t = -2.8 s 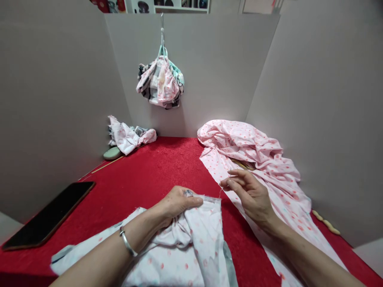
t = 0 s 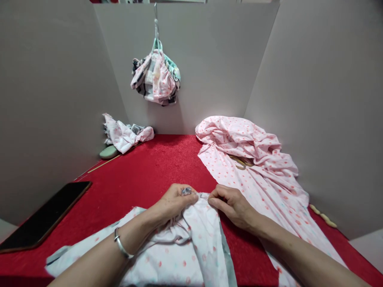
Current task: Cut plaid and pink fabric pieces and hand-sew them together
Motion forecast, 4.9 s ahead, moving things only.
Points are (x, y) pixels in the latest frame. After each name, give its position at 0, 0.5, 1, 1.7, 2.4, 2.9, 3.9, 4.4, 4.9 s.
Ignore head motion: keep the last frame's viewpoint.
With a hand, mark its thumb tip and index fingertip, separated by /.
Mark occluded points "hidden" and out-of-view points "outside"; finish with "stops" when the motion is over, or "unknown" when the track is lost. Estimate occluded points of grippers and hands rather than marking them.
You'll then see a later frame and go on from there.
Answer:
sewing needle with thread: (207, 199) (205, 199) (206, 197) (206, 203) (215, 180) (237, 162) (205, 191) (209, 195) (205, 197)
left hand: (203, 196)/(199, 202) (202, 199)/(200, 203) (209, 199)/(202, 206) (213, 208)/(203, 211) (211, 203)/(208, 207) (209, 204)/(208, 209) (203, 195)/(200, 199) (206, 196)/(197, 200) (202, 197)/(196, 201)
right hand: (210, 199)/(212, 206) (210, 201)/(208, 206) (208, 199)/(209, 189) (215, 203)/(211, 211) (215, 181)/(217, 188) (239, 163)/(241, 170) (211, 189)/(211, 192) (207, 196)/(215, 201) (205, 197)/(214, 205)

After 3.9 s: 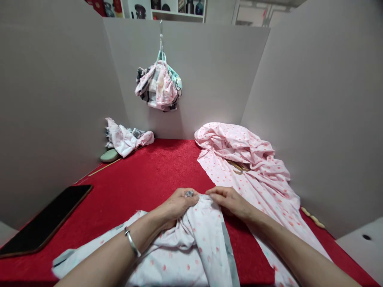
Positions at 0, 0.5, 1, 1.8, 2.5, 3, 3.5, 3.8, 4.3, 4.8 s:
pink dotted and plaid layered fabric: (178, 252) (174, 252) (175, 257) (187, 225) (172, 214) (171, 210) (173, 211) (172, 215) (172, 215) (176, 207)
sewing needle with thread: (206, 194) (210, 197) (206, 200) (201, 197) (197, 174) (194, 171) (195, 174) (193, 172) (194, 177) (194, 178)
left hand: (205, 197)/(201, 201) (208, 198)/(199, 202) (203, 200)/(198, 203) (200, 192)/(194, 200) (192, 177)/(186, 181) (186, 175)/(180, 177) (187, 176)/(184, 182) (189, 181)/(183, 186) (188, 186)/(184, 187) (189, 178)/(182, 185)
right hand: (212, 192)/(212, 195) (209, 198)/(216, 204) (206, 199)/(214, 207) (203, 196)/(211, 205) (194, 178)/(200, 186) (192, 174)/(198, 182) (196, 176)/(199, 179) (194, 170)/(194, 170) (196, 180)/(196, 180) (196, 181)/(195, 183)

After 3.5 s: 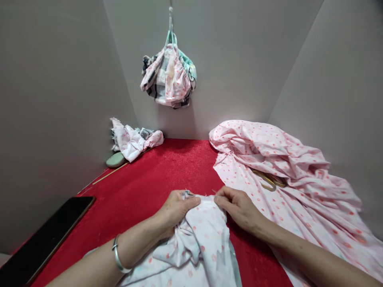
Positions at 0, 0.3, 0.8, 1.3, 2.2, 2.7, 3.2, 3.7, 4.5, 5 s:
pink dotted and plaid layered fabric: (187, 250) (186, 258) (185, 254) (190, 244) (188, 248) (188, 248) (189, 249) (192, 251) (189, 248) (191, 248)
sewing needle with thread: (214, 193) (212, 192) (213, 197) (213, 199) (209, 209) (209, 208) (209, 207) (209, 206) (206, 206) (206, 208)
left hand: (206, 200)/(201, 206) (208, 205)/(200, 211) (206, 210)/(200, 210) (208, 201)/(198, 209) (206, 203)/(201, 207) (206, 203)/(200, 207) (205, 204)/(201, 207) (204, 206)/(204, 212) (207, 201)/(201, 208) (207, 208)/(202, 212)
right hand: (217, 196)/(220, 201) (215, 191)/(214, 189) (217, 202)/(216, 201) (216, 204)/(215, 206) (216, 213)/(208, 214) (216, 212)/(208, 214) (216, 212)/(208, 214) (217, 211)/(209, 213) (214, 212)/(205, 209) (215, 215)/(206, 215)

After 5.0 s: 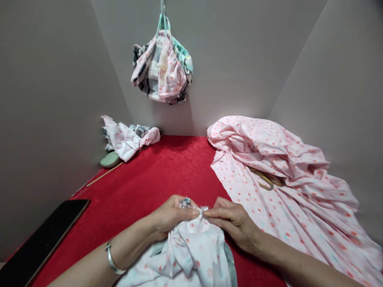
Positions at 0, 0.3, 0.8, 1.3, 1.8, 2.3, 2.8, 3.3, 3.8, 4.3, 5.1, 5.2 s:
pink dotted and plaid layered fabric: (186, 255) (187, 259) (186, 262) (186, 259) (186, 259) (181, 259) (180, 258) (179, 262) (178, 259) stops
sewing needle with thread: (202, 212) (208, 213) (207, 208) (236, 175) (253, 165) (202, 197) (210, 195) (202, 200) (198, 209) stops
left hand: (203, 214)/(198, 217) (213, 218)/(206, 219) (211, 210)/(201, 214) (205, 208)/(194, 210) (205, 208)/(193, 210) (195, 207)/(188, 210) (190, 206)/(186, 209) (189, 207)/(184, 210) (190, 207)/(185, 211) (190, 207)/(185, 210) (190, 207)/(187, 213) (190, 208)/(188, 215)
right hand: (211, 220)/(202, 219) (206, 221)/(210, 212) (216, 213)/(212, 218) (237, 178)/(236, 184) (250, 170)/(247, 176) (207, 204)/(205, 210) (212, 204)/(207, 204) (207, 209)/(203, 209) (202, 214)/(199, 217) stops

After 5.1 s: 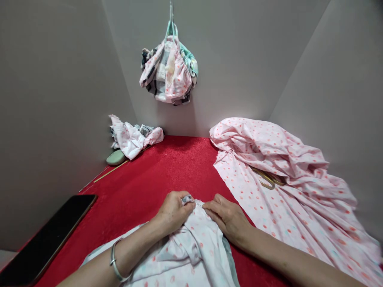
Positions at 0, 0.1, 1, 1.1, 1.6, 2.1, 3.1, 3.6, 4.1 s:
left hand: (195, 203)/(192, 208) (195, 203)/(193, 211) (203, 206)/(199, 209) (204, 206)/(200, 209) (204, 209)/(200, 212) (208, 213)/(201, 213) (202, 208)/(199, 210) stops
right hand: (206, 210)/(202, 210) (206, 210)/(203, 210) (208, 210)/(201, 211) (210, 210)/(202, 213) (212, 212)/(203, 215) (212, 212)/(207, 218) (213, 216)/(206, 218) (213, 216)/(203, 216) (212, 216)/(202, 216)

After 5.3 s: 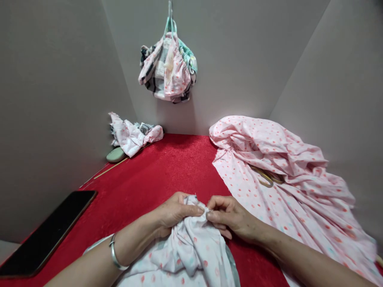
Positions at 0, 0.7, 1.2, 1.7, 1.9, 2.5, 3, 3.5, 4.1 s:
left hand: (207, 212)/(204, 212) (204, 203)/(200, 204) (201, 200)/(194, 203) (200, 199)/(194, 202) (200, 199)/(194, 202) (203, 203)/(195, 208) (200, 201)/(196, 206) (200, 205)/(198, 209) (210, 210)/(209, 215)
right hand: (208, 214)/(209, 217) (209, 209)/(205, 213) (208, 209)/(204, 213) (209, 209)/(201, 211) (209, 210)/(200, 211) (206, 210)/(200, 213) (208, 210)/(204, 213) (208, 212)/(203, 214) (203, 202)/(202, 199)

